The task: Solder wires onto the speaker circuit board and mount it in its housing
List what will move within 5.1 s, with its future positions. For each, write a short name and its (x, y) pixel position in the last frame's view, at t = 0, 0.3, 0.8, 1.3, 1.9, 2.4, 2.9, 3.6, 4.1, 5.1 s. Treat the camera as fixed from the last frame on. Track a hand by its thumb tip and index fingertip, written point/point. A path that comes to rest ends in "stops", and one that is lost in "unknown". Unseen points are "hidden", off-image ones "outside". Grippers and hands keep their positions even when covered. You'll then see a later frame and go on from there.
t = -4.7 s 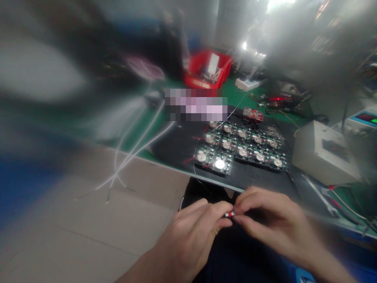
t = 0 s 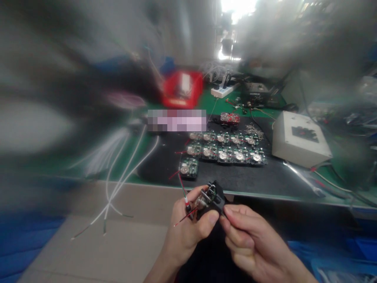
black speaker module with circuit board: (211, 199) (213, 197) (182, 186) (191, 184) (243, 181) (242, 188) (244, 186) (239, 205) (242, 215) (241, 212)
white cable with green wire end: (190, 212) (191, 210) (192, 222) (187, 217) (200, 187) (232, 198) (228, 200) (219, 214) (239, 209) (229, 218)
dark metal tweezers: (226, 212) (228, 211) (229, 209) (245, 173) (250, 174) (254, 175) stops
left hand: (215, 211)/(211, 191) (218, 206)/(213, 189) (176, 185)/(194, 185) (174, 173)/(208, 192) (199, 193)/(212, 193) (227, 210)/(236, 202) (222, 210)/(229, 203) (220, 215)/(225, 211) (214, 218)/(226, 212) (218, 221)/(228, 215)
right hand: (223, 210)/(223, 231) (230, 219)/(225, 210) (235, 209)/(233, 227) (250, 181)/(252, 172) (246, 177)/(235, 175) (255, 182)/(241, 174) (249, 196)/(247, 174) (238, 210)/(235, 185) (227, 226)/(236, 194) (235, 225)/(237, 197)

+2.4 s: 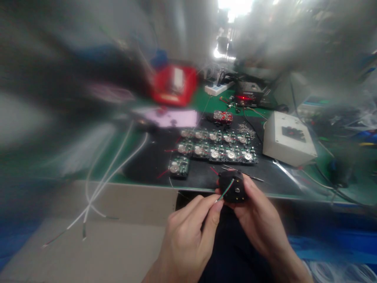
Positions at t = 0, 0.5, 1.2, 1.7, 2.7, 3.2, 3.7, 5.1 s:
black speaker module with circuit board: (232, 187) (234, 186) (229, 205) (231, 215) (230, 212) (226, 214) (231, 216) (210, 187)
white cable with green wire end: (222, 197) (218, 200) (208, 214) (228, 208) (218, 218) (217, 221) (219, 223) (223, 220)
left hand: (216, 210)/(226, 202) (212, 210)/(218, 202) (209, 215)/(214, 211) (203, 219)/(215, 212) (206, 222)/(217, 216) (205, 222)/(217, 219) (214, 221)/(222, 227) (211, 193)/(207, 180)
right hand: (245, 181)/(232, 173) (238, 195)/(237, 173) (227, 210)/(225, 185) (215, 227)/(225, 194) (223, 225)/(227, 196) (226, 233)/(226, 195) (225, 240)/(232, 200) (298, 185)/(302, 188)

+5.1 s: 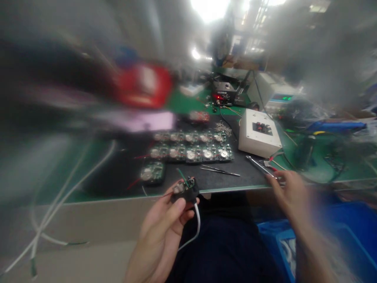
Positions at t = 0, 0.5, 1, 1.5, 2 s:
black speaker module with circuit board: (185, 192) (192, 190) (181, 188) (181, 190) (197, 211)
white cable with green wire end: (199, 223) (207, 220) (197, 220) (195, 220) (209, 262)
silver wrench: (265, 170) (240, 224) (212, 234) (206, 239) (222, 206)
left hand: (184, 198)/(183, 184) (193, 195)/(189, 184) (187, 196)/(173, 181) (189, 200)/(169, 183) (195, 222)/(203, 192)
right hand: (270, 176)/(274, 178) (250, 236)/(263, 245) (219, 248)/(213, 261) (221, 248)/(211, 253) (233, 188)/(232, 185)

